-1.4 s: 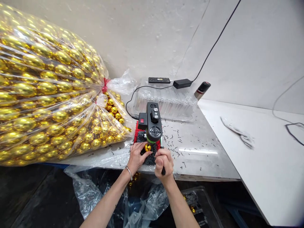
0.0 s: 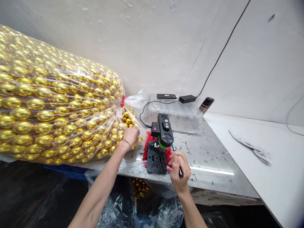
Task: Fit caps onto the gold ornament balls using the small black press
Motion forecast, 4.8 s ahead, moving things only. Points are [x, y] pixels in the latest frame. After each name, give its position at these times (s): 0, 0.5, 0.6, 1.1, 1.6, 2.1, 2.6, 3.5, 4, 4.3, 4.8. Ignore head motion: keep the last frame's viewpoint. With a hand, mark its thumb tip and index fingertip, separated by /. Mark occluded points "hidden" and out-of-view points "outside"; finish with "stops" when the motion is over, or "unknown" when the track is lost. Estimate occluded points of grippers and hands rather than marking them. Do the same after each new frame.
gold ornament ball: hidden hidden hidden [139, 128] [145, 152] [154, 154] [158, 157] [158, 157] [151, 196] hidden hidden
gold ornament ball: hidden hidden hidden hidden [139, 160] [149, 156] hidden hidden [141, 209] [144, 196] [151, 157]

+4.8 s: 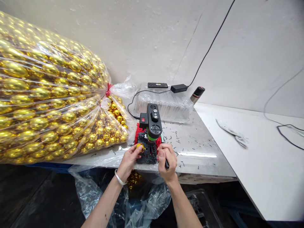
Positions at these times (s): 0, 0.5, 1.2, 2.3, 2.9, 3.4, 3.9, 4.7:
black press lever handle: [167, 163] [166, 164] [158, 165] [168, 162] stops
gold ornament ball: [141, 148] [147, 148] [148, 148] hidden hidden hidden hidden hidden
gold ornament ball: hidden hidden hidden hidden hidden [123, 123] [126, 147] [140, 143]
gold ornament ball: hidden hidden hidden hidden hidden hidden [120, 157] [136, 152]
left hand: [142, 146]/[142, 145] [149, 150]/[149, 143] [150, 150]/[148, 144] [128, 126]/[128, 126] unknown
right hand: [162, 152]/[157, 160] [161, 153]/[156, 159] [158, 157]/[153, 160] [163, 149]/[158, 156] stops

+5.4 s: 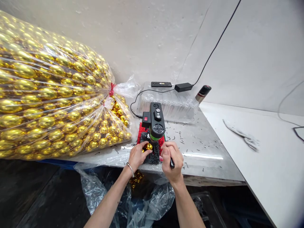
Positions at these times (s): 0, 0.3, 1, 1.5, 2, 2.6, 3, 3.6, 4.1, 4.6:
black press lever handle: [171, 163] [171, 163] [168, 165] [164, 166] [174, 159] [171, 163] [171, 163] [170, 164] [166, 166] [162, 166]
gold ornament ball: [149, 147] [149, 148] [151, 147] [151, 147] [147, 158] hidden hidden hidden hidden hidden
gold ornament ball: hidden hidden hidden hidden hidden [138, 180] [141, 147] [148, 147] [150, 148] [151, 147]
left hand: [150, 150]/[149, 143] [150, 151]/[149, 144] [153, 150]/[151, 146] [153, 150]/[151, 146] [151, 162]/[149, 160] [139, 171]/[143, 173] [140, 145]/[141, 143] [149, 149]/[148, 142] [152, 150]/[151, 143] [152, 150]/[151, 143]
right hand: [165, 150]/[161, 157] [165, 150]/[161, 157] [163, 154]/[159, 158] [161, 157]/[156, 160] [167, 145]/[163, 155] [166, 150]/[161, 158] [166, 150]/[161, 157] [164, 151]/[160, 157] [162, 155]/[158, 160] [161, 157]/[157, 161]

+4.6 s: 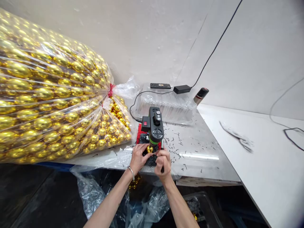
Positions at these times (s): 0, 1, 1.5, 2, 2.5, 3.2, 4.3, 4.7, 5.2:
black press lever handle: [162, 168] [171, 166] [171, 166] [171, 166] [171, 166] [173, 165] [165, 169] [161, 168] [175, 161]
gold ornament ball: hidden hidden hidden [122, 124] [134, 156] [143, 147] [150, 149] [150, 149] [146, 168]
gold ornament ball: hidden hidden hidden hidden [129, 165] hidden hidden hidden [138, 171]
left hand: [151, 152]/[150, 145] [130, 130]/[129, 130] [133, 131]/[132, 131] [128, 118]/[126, 118] [131, 152]/[136, 151] [147, 149]/[144, 142] [151, 153]/[150, 145] [151, 153]/[150, 146] [149, 170]/[147, 168]
right hand: [161, 160]/[157, 164] [166, 152]/[161, 160] [165, 152]/[161, 160] [166, 153]/[161, 160] [165, 153]/[161, 161] [167, 151]/[163, 160] [162, 158]/[158, 163] [161, 160]/[156, 163] [169, 146]/[165, 157]

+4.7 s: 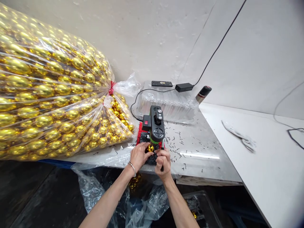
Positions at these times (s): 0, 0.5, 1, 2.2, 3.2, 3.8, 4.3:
black press lever handle: [162, 168] [177, 161] [175, 165] [173, 168] [176, 165] [172, 166] [173, 166]
gold ornament ball: [151, 148] [146, 167] hidden hidden hidden hidden hidden
gold ornament ball: hidden [138, 170] [134, 178] [150, 149] [147, 167] hidden hidden
left hand: [152, 152]/[151, 144] [149, 169]/[147, 167] [137, 181]/[139, 170] [152, 150]/[151, 144] [149, 172]/[149, 160] [137, 128]/[136, 127] [138, 123]/[136, 120]
right hand: [162, 160]/[157, 163] [171, 146]/[167, 157] [169, 150]/[164, 159] [167, 154]/[163, 161] [170, 149]/[166, 158] [168, 152]/[163, 159] [167, 152]/[163, 159]

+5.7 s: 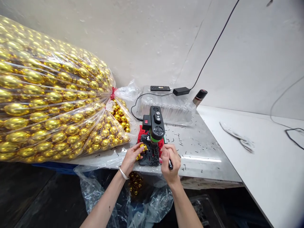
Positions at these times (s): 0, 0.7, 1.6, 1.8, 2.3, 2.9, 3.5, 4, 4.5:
black press lever handle: [170, 164] [170, 164] [167, 167] [175, 158] [171, 164] [174, 160] [174, 160] [165, 167] [166, 169]
gold ornament ball: [143, 148] [150, 150] [150, 149] [147, 153] hidden hidden hidden hidden hidden
gold ornament ball: [139, 156] hidden hidden [141, 156] [137, 194] [143, 151] [150, 149] stops
left hand: [145, 147]/[144, 143] [152, 152]/[150, 145] [153, 151]/[150, 145] [150, 158]/[147, 152] [139, 189]/[141, 185] [142, 149]/[143, 145] [151, 152]/[151, 145] stops
right hand: [166, 151]/[161, 158] [165, 153]/[161, 160] [164, 154]/[160, 161] [168, 146]/[165, 156] [166, 150]/[161, 158] [168, 146]/[165, 156] [168, 147]/[164, 155] [162, 158]/[158, 162] [163, 156]/[159, 161]

